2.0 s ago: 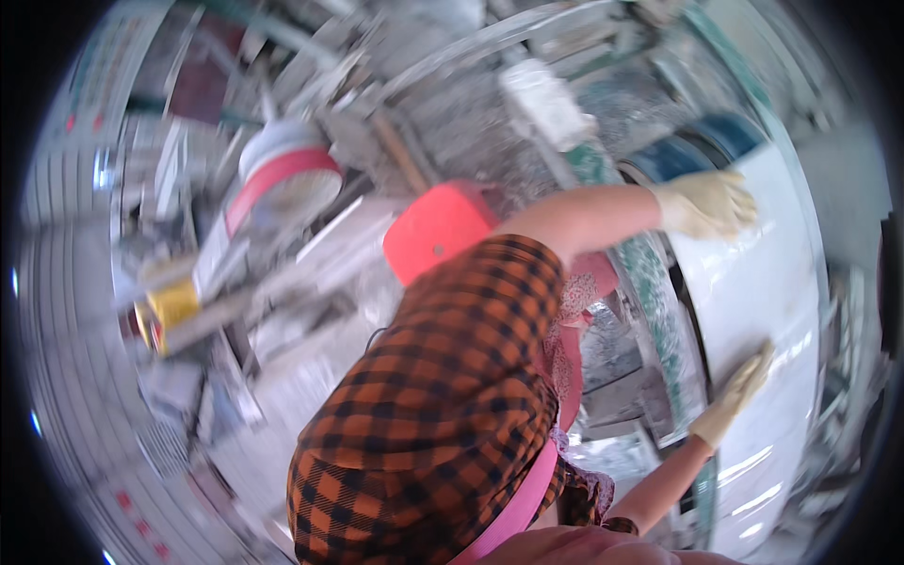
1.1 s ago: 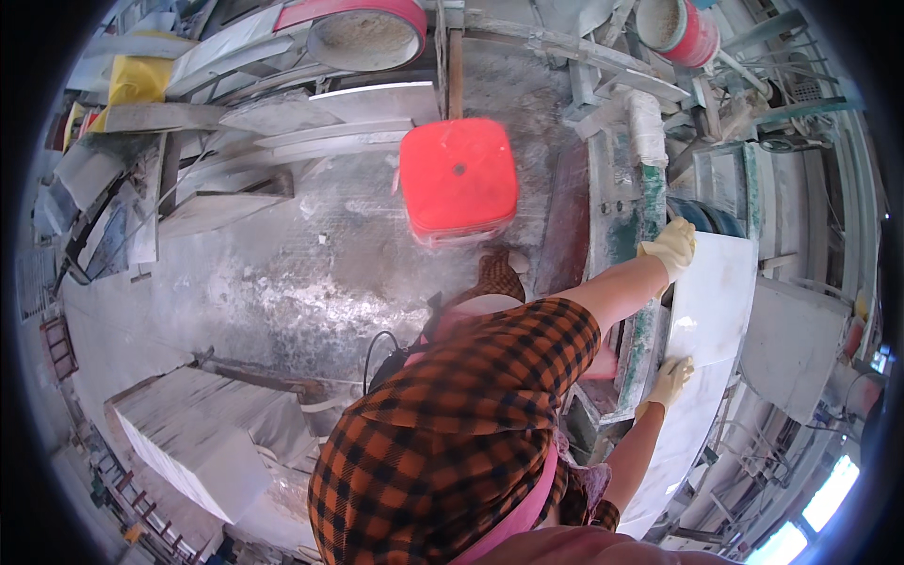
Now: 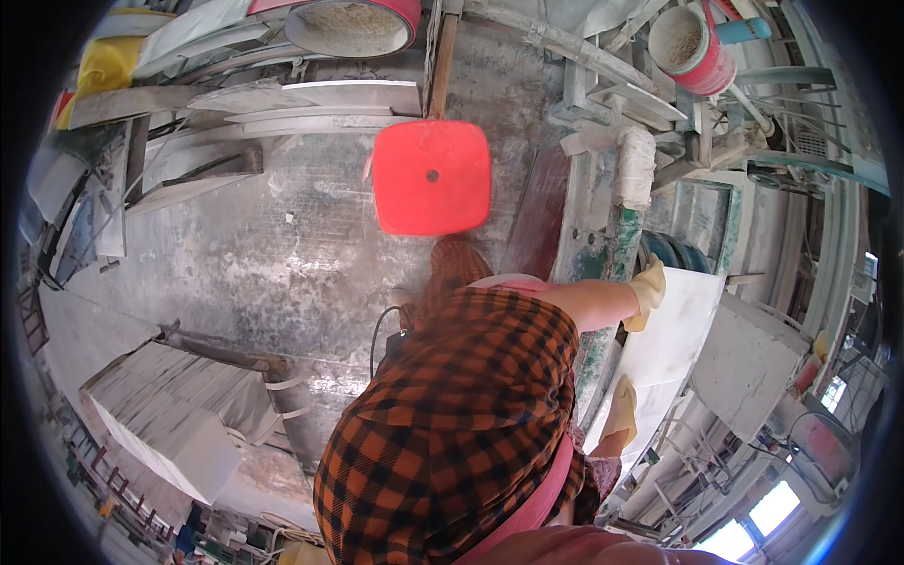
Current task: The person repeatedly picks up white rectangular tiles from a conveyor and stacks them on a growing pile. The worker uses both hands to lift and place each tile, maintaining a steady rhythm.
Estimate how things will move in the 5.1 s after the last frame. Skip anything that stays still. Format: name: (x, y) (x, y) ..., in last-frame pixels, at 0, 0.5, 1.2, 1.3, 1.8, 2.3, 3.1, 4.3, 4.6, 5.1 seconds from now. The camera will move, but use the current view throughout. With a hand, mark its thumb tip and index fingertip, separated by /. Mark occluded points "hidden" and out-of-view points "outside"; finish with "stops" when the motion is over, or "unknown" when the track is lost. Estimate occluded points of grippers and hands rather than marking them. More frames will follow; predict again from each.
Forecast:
white marble tile: (672, 325) (675, 319) (675, 318) (675, 317) (676, 314) (678, 311) (681, 307) (682, 304) (692, 309) (593, 517)
left hand: (639, 298)/(650, 279) (645, 288)/(651, 269) (650, 281)/(655, 263) (647, 280)/(653, 262) (652, 264)/(655, 254) (639, 271)/(645, 262) (630, 263)/(638, 261) (635, 251)/(627, 249) (639, 254)/(628, 247) (624, 446)/(634, 442)

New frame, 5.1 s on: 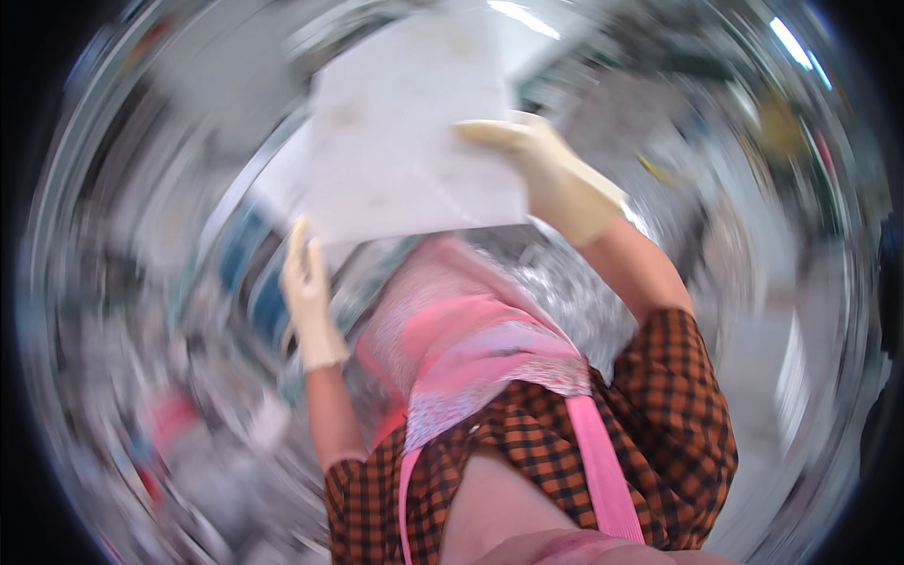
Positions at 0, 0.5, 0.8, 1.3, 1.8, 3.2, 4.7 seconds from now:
white marble tile: (410, 134) (801, 217) (785, 234) (794, 203) (803, 221) (812, 281) (810, 283)
left hand: (312, 241)/(302, 220) (733, 209)/(723, 221) (713, 281)/(708, 290) (738, 225)/(734, 224) (761, 216)/(756, 216) (775, 291)/(768, 297) (729, 246)/(724, 243)
right hand: (469, 151)/(450, 133) (728, 240)/(724, 241) (723, 291)/(721, 288) (773, 254)/(775, 255) (814, 304)/(818, 310) stops

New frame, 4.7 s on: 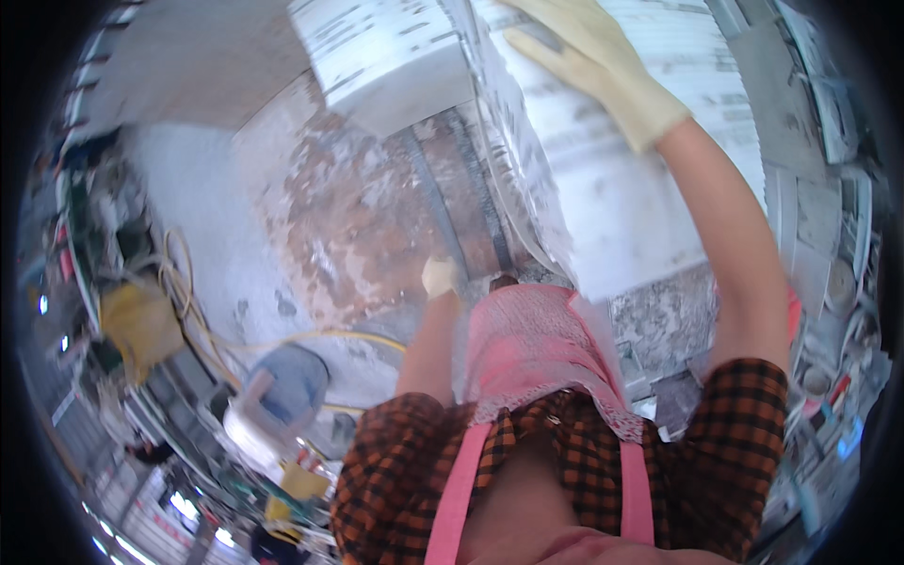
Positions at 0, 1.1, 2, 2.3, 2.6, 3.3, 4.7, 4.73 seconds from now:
white marble tile: (691, 527) (691, 527) (721, 498) (724, 506) (720, 529) (647, 541) (380, 290) (381, 279)
left hand: (449, 257)/(444, 259) (765, 376)/(761, 370) (730, 480)/(728, 474) (727, 503)/(724, 497) (730, 515)/(725, 516) (657, 545)/(650, 547) (399, 272)/(391, 258) (398, 262)/(392, 249)
right hand: (519, 37)/outside (656, 511)/(657, 515) (666, 502)/(664, 508) (669, 503)/(668, 508) (673, 501)/(671, 505) (635, 549)/(627, 540) (490, 62)/(466, 15) (500, 57)/(475, 13)

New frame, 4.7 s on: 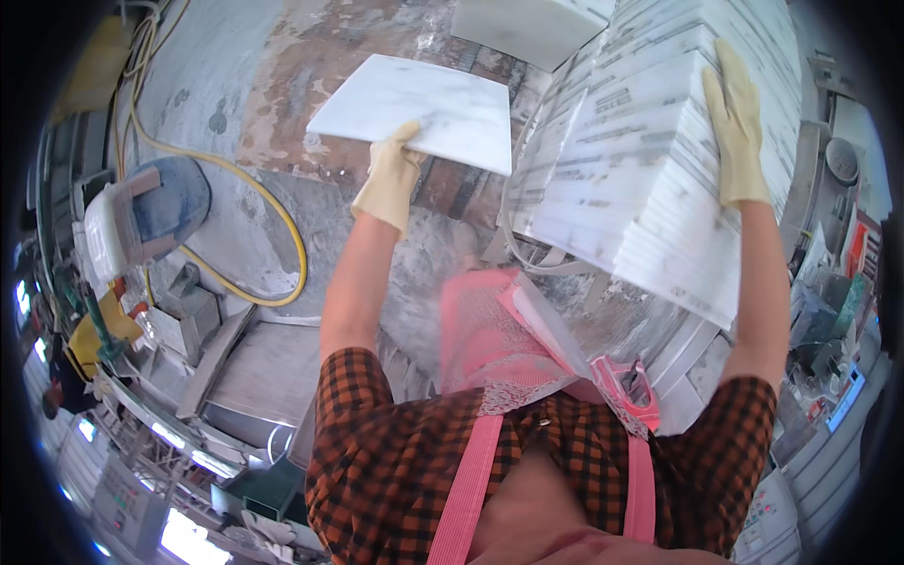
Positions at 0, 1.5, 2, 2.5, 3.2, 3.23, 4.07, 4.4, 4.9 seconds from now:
white marble tile: (420, 110) (507, 25) (497, 27) (510, 32) stops
white marble tile: (470, 528) (470, 528) (470, 528) (470, 528) (470, 528) (470, 528) (470, 528) (485, 521) (493, 526)
left hand: (419, 121)/(417, 107) (445, 25)/(430, 15) (444, 26)/(448, 16) (464, 67)/(450, 63) (368, 312)/(364, 308) (370, 325)/(365, 320) (497, 513)/(499, 509) (513, 518)/(519, 517) (512, 529)/(514, 523)
right hand: (707, 69)/(718, 38) (725, 84)/(730, 54) (730, 100)/(736, 71) (726, 89)/(730, 59) (705, 70)/(718, 43) (705, 72)/(719, 43) (509, 311)/(505, 296) (517, 361)/(515, 350) (475, 428)/(466, 417)

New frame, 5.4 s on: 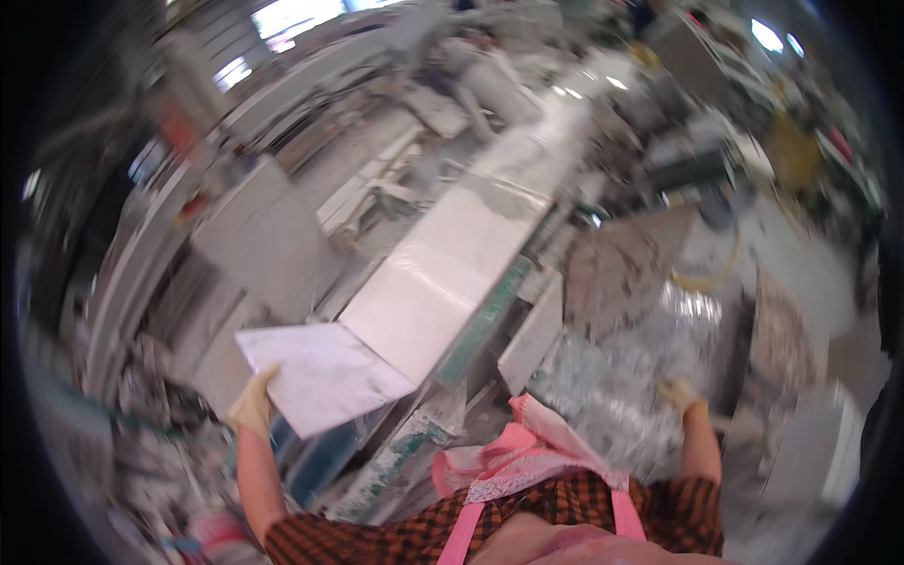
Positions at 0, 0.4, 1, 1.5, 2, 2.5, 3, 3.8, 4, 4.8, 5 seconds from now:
white marble tile: (325, 374) (316, 373) (645, 270) (817, 323) (843, 383) (840, 397) (854, 397) (817, 412) stops
left hand: (275, 367)/(280, 370) (274, 362)/(273, 350) (647, 248)/(633, 231) (784, 314)/(781, 311) (815, 385)/(814, 388) (812, 400)/(811, 400) (830, 396)/(834, 399) (790, 387)/(789, 388) (786, 393)/(785, 391) (739, 294)/(734, 291) (659, 288)/(649, 286)
right hand: (657, 389)/(661, 382) (654, 381)/(655, 377) (829, 354)/(823, 355) unknown

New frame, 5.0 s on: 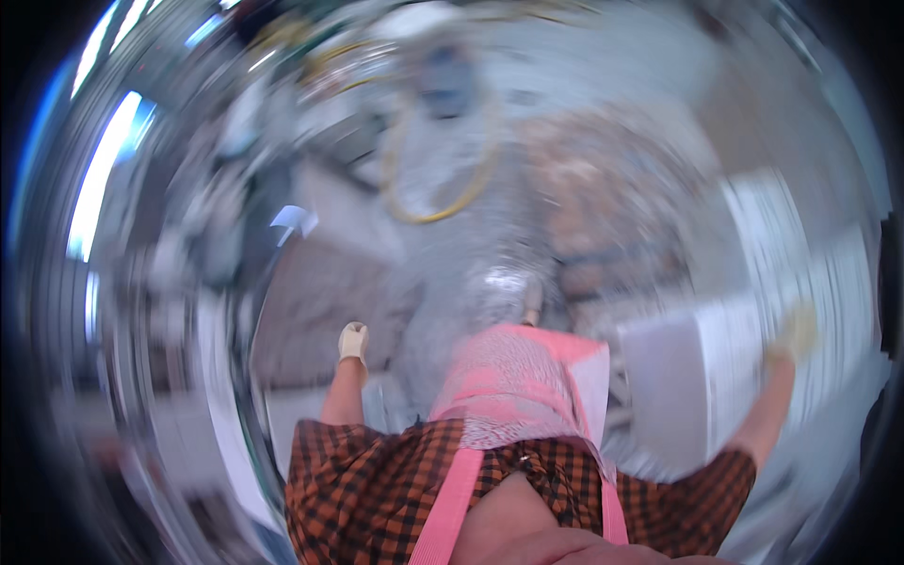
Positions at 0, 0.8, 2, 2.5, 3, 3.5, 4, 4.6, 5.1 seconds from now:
white marble tile: hidden (262, 494) (248, 507) (223, 519) (265, 416) (590, 200) (701, 228) (709, 231) (729, 233)
left hand: (362, 322)/(359, 321) (288, 530)/(292, 532) (233, 526)/(234, 518) (211, 523)/(209, 517) (239, 420)/(230, 403) (586, 197)/(587, 193) (700, 225)/(702, 228) (712, 234)/(713, 236) (720, 184)/(728, 180)
right hand: (788, 336)/(800, 306) (520, 320)/(529, 303) (434, 420)/(445, 408) (414, 393)/(431, 386) (679, 252)/(671, 251) (813, 295)/(825, 287) (812, 294)/(820, 284) (814, 288)/(821, 281) (813, 296)/(819, 291)

